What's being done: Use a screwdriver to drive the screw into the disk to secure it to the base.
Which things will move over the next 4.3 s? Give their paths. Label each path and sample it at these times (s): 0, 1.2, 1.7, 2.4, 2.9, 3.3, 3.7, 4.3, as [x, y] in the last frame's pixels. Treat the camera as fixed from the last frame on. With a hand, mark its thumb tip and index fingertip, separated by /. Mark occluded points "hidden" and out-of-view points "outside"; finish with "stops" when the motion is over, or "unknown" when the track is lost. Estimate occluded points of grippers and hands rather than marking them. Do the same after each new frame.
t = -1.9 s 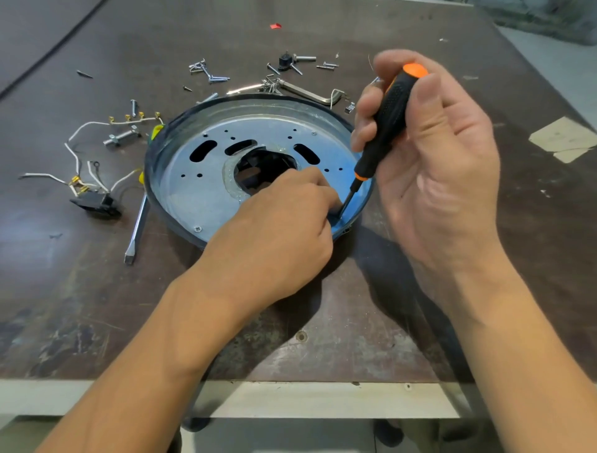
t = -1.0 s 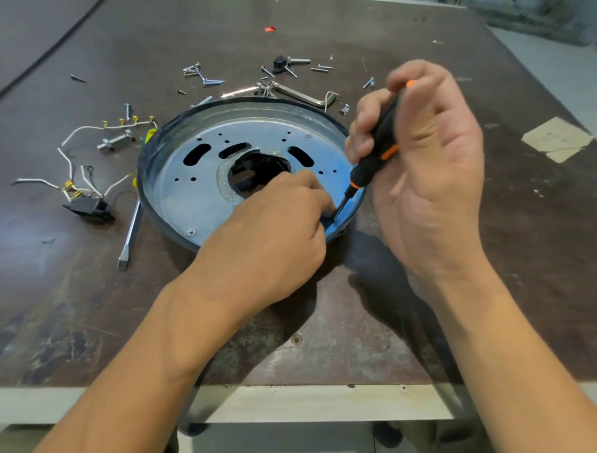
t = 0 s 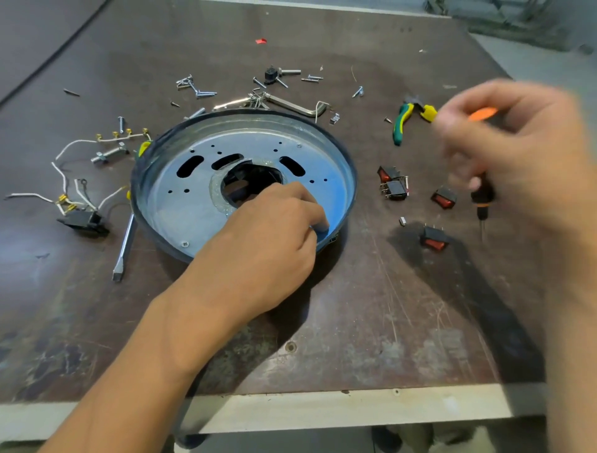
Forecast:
black and orange screwdriver: [482, 173] [421, 193] [416, 189] [402, 190] [399, 193] [405, 191] [432, 220] [467, 180]
round blue and black base with metal disk: [243, 189] [264, 184] [263, 194] [241, 196] [242, 192] [246, 195] [245, 194] [275, 97]
small silver nut: [403, 221] hidden hidden hidden [359, 185] [362, 182] [376, 174] [415, 89]
left hand: [304, 218]/[328, 223] [259, 308]/[294, 287] [281, 285]/[306, 266] [297, 297]/[285, 266] [295, 274]/[308, 261] [365, 239]/[344, 182] [352, 229]/[347, 192] [247, 70]/[289, 65]
right hand: [437, 121]/[443, 131] [397, 198]/[389, 185] [394, 186]/[383, 179] [372, 182]/[357, 177] [366, 188]/[355, 182] [368, 185]/[357, 178] [378, 178]/[369, 170] [410, 114]/[406, 120]

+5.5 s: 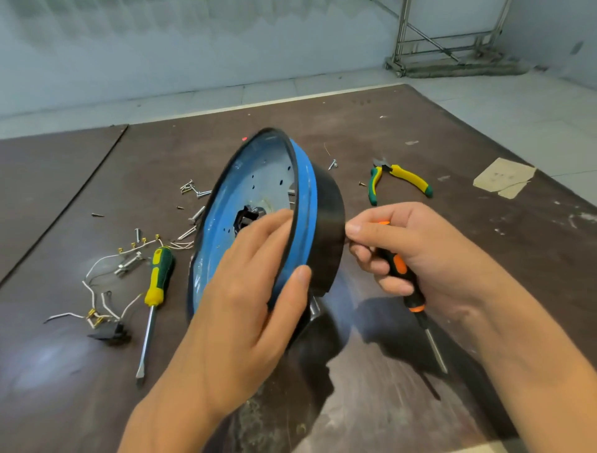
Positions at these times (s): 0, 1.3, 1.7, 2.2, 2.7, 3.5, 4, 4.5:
black and orange screwdriver: [408, 285] [413, 275] [408, 275] [413, 252] [361, 273] [389, 236] [374, 241] [358, 251]
round blue and black base with metal disk: [267, 234] [246, 281] [261, 282] stops
small silver screw: hidden hidden hidden [352, 246] [329, 305] [333, 311] [335, 314] [333, 316]
left hand: [305, 263]/[315, 228] [324, 317]/[322, 314] [344, 337]/[334, 325] [355, 335]/[336, 297] [353, 328]/[341, 314] [353, 326]/[346, 310] [353, 328]/[340, 302] [355, 328]/[342, 302]
right hand: [344, 235]/[346, 248] [396, 237]/[383, 220] [390, 243]/[377, 233] [350, 239]/[352, 228] [325, 304]/[331, 300] [337, 214]/[356, 243] [377, 203]/[376, 187] [355, 215]/[349, 210]

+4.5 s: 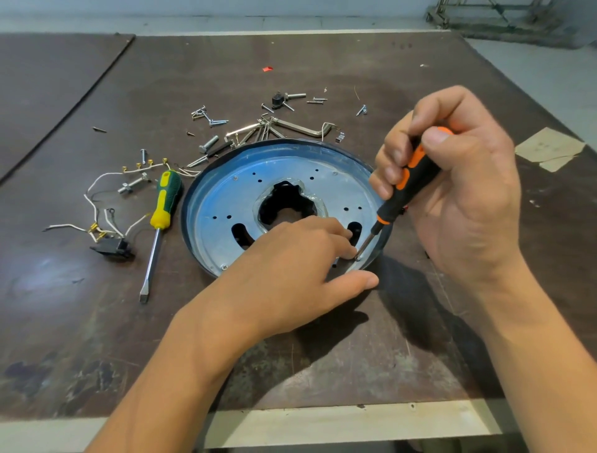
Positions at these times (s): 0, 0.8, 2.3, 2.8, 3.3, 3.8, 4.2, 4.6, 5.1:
black and orange screwdriver: [408, 185] [376, 195] [386, 194] [386, 190] [385, 187] [388, 196] [390, 192] [385, 191] [385, 193]
right hand: [411, 142]/[410, 131] [370, 149]/[354, 135] [393, 126]/[379, 124] [412, 112]/[383, 134] [417, 119]/[369, 131] [377, 140]/[384, 137] [387, 139]/[385, 134] [378, 146]/[378, 130] [360, 153]/[390, 141]

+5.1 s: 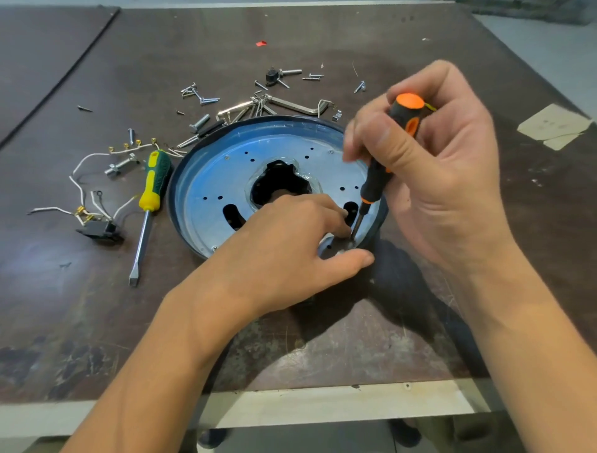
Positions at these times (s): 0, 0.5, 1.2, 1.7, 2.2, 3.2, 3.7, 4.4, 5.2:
black and orange screwdriver: [382, 166] [385, 173] [382, 169] [382, 169] [389, 169] [368, 170] [379, 167] [379, 159] [392, 164]
right hand: [355, 122]/[387, 108] [367, 95]/[391, 103] [367, 111]/[367, 115] [357, 116]/[379, 110] [378, 94]/[388, 105] [356, 112]/[355, 113] [369, 99]/[370, 111] [412, 92]/[356, 99] [391, 95]/[398, 108]

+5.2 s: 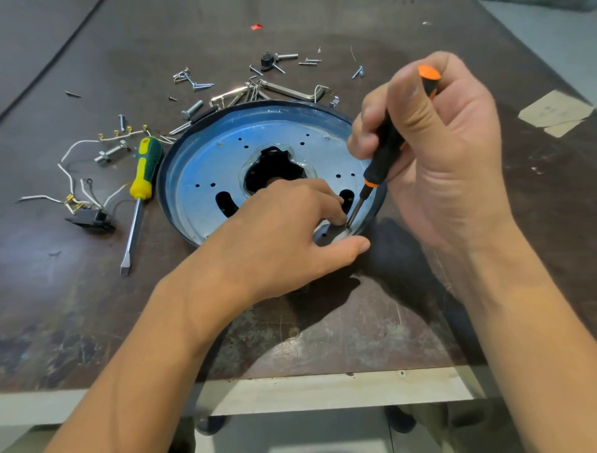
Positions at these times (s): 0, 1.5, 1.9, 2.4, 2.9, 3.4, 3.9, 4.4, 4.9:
black and orange screwdriver: [389, 147] [404, 126] [463, 109] [430, 141] [345, 174] [381, 139] [345, 177] [399, 116] [405, 174]
round blue and black base with metal disk: [271, 180] [273, 180] [274, 181] [280, 94] [257, 93] [246, 118] [276, 165] [286, 179] [288, 180]
left hand: [374, 235]/[350, 223] [352, 256]/[354, 217] [356, 249]/[362, 226] [257, 88]/[269, 101] [203, 60]/[234, 100] [167, 116]/outside [243, 210]/[229, 169] [261, 242]/[230, 211] [272, 229]/[243, 215]
right hand: [388, 70]/[395, 87] [407, 69]/[412, 88] [484, 46]/[475, 72] [402, 113]/[405, 123] [289, 223]/[328, 187] [316, 198]/[359, 166] [301, 231]/[327, 190] [399, 89]/[370, 129] [396, 145]/[404, 129]

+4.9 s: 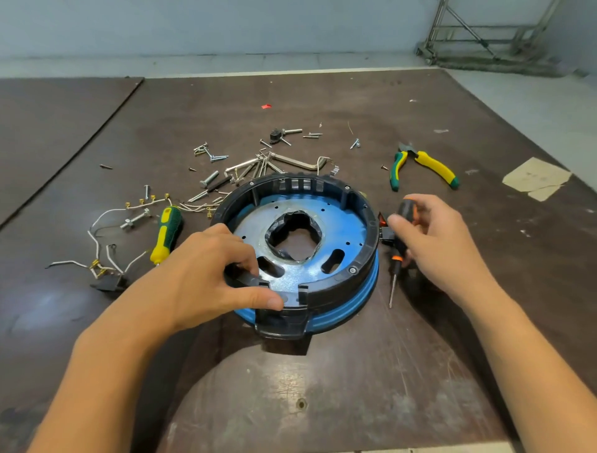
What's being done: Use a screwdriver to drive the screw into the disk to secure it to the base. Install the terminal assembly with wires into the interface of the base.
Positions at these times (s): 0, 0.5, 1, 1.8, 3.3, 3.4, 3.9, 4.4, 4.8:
black and orange screwdriver: [399, 248] [386, 256] [386, 256] [386, 256] hidden hidden hidden hidden hidden
black terminal assembly with white wires: [108, 282] [108, 282] [108, 282] [97, 271] [294, 236] [292, 235] [298, 233] [300, 235] [305, 236]
left hand: [280, 302]/[254, 284] [301, 295]/[283, 275] [309, 291]/[295, 258] [133, 267]/[128, 256] [299, 248]/[303, 210] [295, 249]/[299, 206] [294, 243]/[294, 206] [307, 250]/[293, 199] [299, 242]/[300, 208]
right hand: [390, 214]/[397, 200] [402, 228]/[407, 207] [435, 245]/[430, 214] [356, 225]/[343, 211] [320, 248]/[318, 191] [320, 250]/[312, 209] [324, 244]/[317, 209] [326, 245]/[321, 207] [324, 249]/[313, 221]

